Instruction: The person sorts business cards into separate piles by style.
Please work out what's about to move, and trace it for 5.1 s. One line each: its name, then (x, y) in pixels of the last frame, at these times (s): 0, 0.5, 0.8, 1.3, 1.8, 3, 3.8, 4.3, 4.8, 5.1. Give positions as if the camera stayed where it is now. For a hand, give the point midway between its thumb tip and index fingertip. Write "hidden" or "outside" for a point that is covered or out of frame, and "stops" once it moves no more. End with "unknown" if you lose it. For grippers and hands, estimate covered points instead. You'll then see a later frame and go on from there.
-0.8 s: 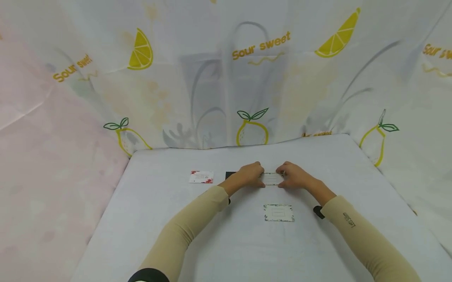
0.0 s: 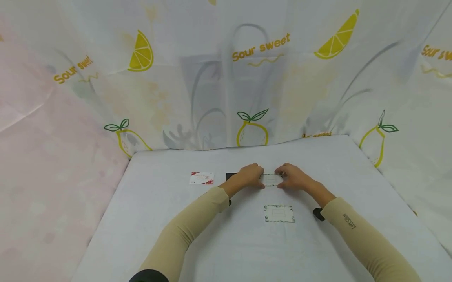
white business card with green floral border: (279, 214) (279, 214) (279, 214) (279, 214) (279, 214) (279, 214) (279, 214) (278, 208) (275, 196) (272, 186)
left hand: (259, 182) (258, 181) (257, 182) (258, 182) (259, 181) (264, 195) (267, 215) (265, 210) (263, 198) (263, 187)
right hand: (273, 180) (273, 180) (272, 181) (272, 180) (273, 181) (276, 190) (281, 217) (278, 203) (272, 196) (274, 187)

